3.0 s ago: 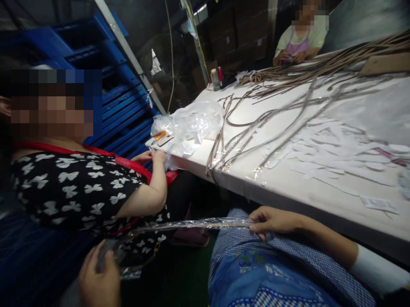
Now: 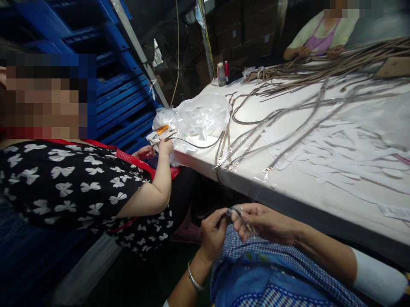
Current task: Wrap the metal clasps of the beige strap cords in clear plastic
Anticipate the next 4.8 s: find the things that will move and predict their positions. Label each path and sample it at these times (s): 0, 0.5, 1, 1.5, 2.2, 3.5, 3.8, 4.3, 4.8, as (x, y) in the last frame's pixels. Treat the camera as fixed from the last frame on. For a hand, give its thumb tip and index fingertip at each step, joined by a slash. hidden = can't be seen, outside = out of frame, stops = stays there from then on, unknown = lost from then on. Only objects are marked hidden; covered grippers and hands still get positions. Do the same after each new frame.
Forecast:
beige strap in clear plastic sleeve: (234, 215) (239, 193) (222, 213) (220, 203) (219, 195) (227, 216) (227, 189) (232, 198) (243, 223)
left hand: (227, 215)/(232, 212) (235, 221)/(244, 230) (207, 208)/(213, 215) (220, 215)/(227, 209) (213, 210)/(226, 223) (210, 208)/(210, 198) (227, 212)/(234, 212) (225, 208)/(230, 219) (226, 221)/(234, 209)
right hand: (241, 214)/(234, 219) (237, 186)/(231, 178) (230, 218)/(235, 224) (221, 197)/(212, 203) (225, 203)/(213, 191) (226, 211)/(230, 224) (229, 180)/(215, 184) (235, 212)/(227, 204) (240, 226)/(250, 235)

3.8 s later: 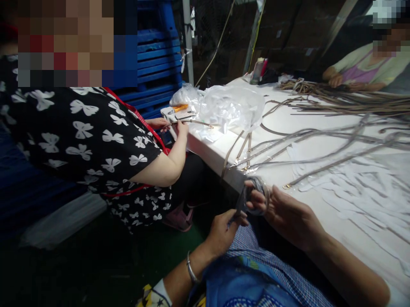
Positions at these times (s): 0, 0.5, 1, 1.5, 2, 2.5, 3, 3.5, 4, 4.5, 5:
beige strap in clear plastic sleeve: (254, 194) (251, 205) (258, 234) (271, 205) (283, 189) (267, 204) (282, 201) (290, 212) (301, 214) (300, 214) (292, 208)
left hand: (243, 218)/(248, 219) (244, 214)/(245, 226) (234, 224)/(247, 216) (251, 202)/(254, 195) (265, 213)/(268, 223) (268, 217)/(270, 229) (274, 216)/(277, 204) (281, 223)/(284, 214) (298, 227)/(296, 217) (297, 224)/(296, 216) (295, 220)/(292, 214)
right hand: (270, 188)/(248, 186) (249, 219)/(241, 208) (254, 237)/(261, 249) (298, 210)/(272, 204) (277, 199)/(270, 189) (268, 227)/(257, 204) (280, 210)/(269, 194) (289, 224)/(282, 205) (309, 224)/(295, 203) (301, 217)/(293, 203) (296, 216)/(288, 203)

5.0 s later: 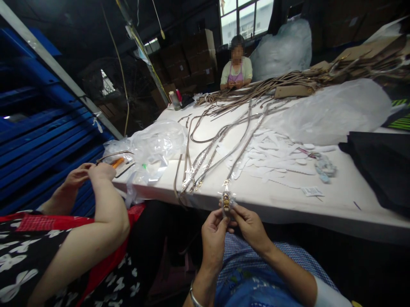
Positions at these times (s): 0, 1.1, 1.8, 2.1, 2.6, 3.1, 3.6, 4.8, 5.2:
beige strap in clear plastic sleeve: (225, 205) (223, 196) (227, 188) (232, 183) (247, 178) (266, 178) (264, 177) (255, 186) (256, 187)
white paper strip: hidden (261, 175) (263, 176) (250, 190) (262, 205) (269, 204) (274, 209) (267, 204) (261, 191)
left hand: (229, 216)/(229, 209) (224, 207)/(223, 201) (231, 197)/(228, 193) (234, 190)/(231, 188) (250, 189)/(250, 184) (257, 188)/(264, 181) (262, 188)/(261, 182) (258, 196)/(260, 187) (257, 196)/(261, 187)
right hand: (230, 211)/(223, 202) (274, 178)/(267, 179) (271, 177)/(268, 179) (261, 190)/(260, 197) (253, 188)/(243, 184) (262, 186)/(257, 180) (269, 187)/(261, 181) (270, 202)/(264, 196) (265, 187)/(258, 185)

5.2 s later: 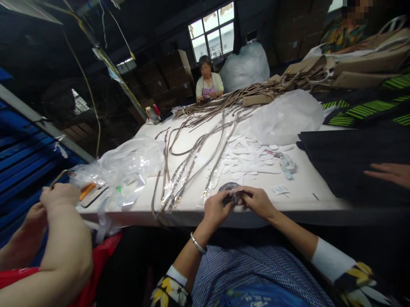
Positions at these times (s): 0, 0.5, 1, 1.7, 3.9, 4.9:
white paper strip: (236, 197) (232, 193) (235, 190) (230, 190) hidden hidden
left hand: (233, 203)/(235, 193) (227, 192)/(229, 189) (229, 192)/(232, 190) (230, 189)/(226, 185) (164, 182)/(167, 184) (209, 191)/(204, 190)
right hand: (238, 193)/(232, 192) (235, 191)/(237, 200) (235, 191)/(235, 198) (231, 194)/(228, 183) (242, 196)/(235, 194) (225, 195)/(221, 196)

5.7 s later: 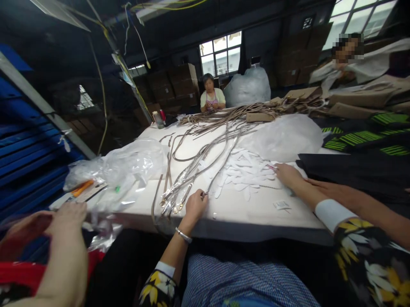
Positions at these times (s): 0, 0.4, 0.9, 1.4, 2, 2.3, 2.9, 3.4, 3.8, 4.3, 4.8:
thread snips with cloth tassel: (274, 169) (277, 161) (259, 179) (221, 211) (212, 205) (211, 208) (206, 222) (186, 218) (176, 220) (169, 219) (166, 215)
left hand: (207, 196)/(206, 197) (204, 194)/(204, 198) (208, 206)/(205, 209) (207, 203)/(207, 211) (206, 203)/(208, 212) (206, 205)/(208, 213) (163, 201)/(159, 202) (158, 202)/(161, 207) (164, 214)/(164, 217) (160, 213)/(161, 223) (161, 218)/(161, 224)
right hand: (273, 170)/(274, 167) (274, 161)/(274, 158) (256, 171)/(248, 181) (214, 206)/(217, 218) (205, 205)/(209, 211) (203, 206)/(211, 209) (198, 218)/(205, 229) (180, 214)/(184, 226) (172, 217)/(172, 227) (164, 214)/(164, 224) (161, 211)/(168, 220)

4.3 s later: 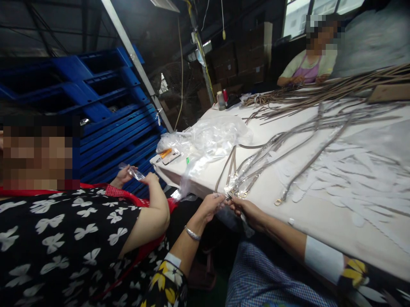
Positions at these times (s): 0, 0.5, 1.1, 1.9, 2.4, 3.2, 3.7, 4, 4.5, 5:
thread snips with cloth tassel: (233, 202) (231, 198) (255, 218) (303, 254) (348, 288) (292, 260) (286, 246) (296, 261) (278, 248) (262, 219)
beige strap in clear plastic sleeve: (279, 142) (275, 143) (312, 169) stops
beige strap in clear plastic sleeve: hidden hidden (272, 151) (296, 150) (303, 152) (301, 158) (293, 153) stops
left hand: (228, 194)/(227, 202) (228, 199)/(227, 203) (233, 195)/(231, 190) (274, 219)/(273, 221) (305, 252)/(303, 253) (288, 254)/(291, 269) (302, 274)/(296, 291) (237, 217)/(241, 223) (240, 205)/(237, 204) (237, 201)/(237, 201)
right hand: (230, 195)/(229, 205) (229, 193)/(234, 203) (252, 211)/(252, 223) (284, 269)/(294, 287) (353, 287)/(341, 300) (295, 256)/(293, 274) (285, 242)/(289, 259) (295, 254)/(301, 275) (276, 248)/(286, 264) (259, 214)/(259, 227)

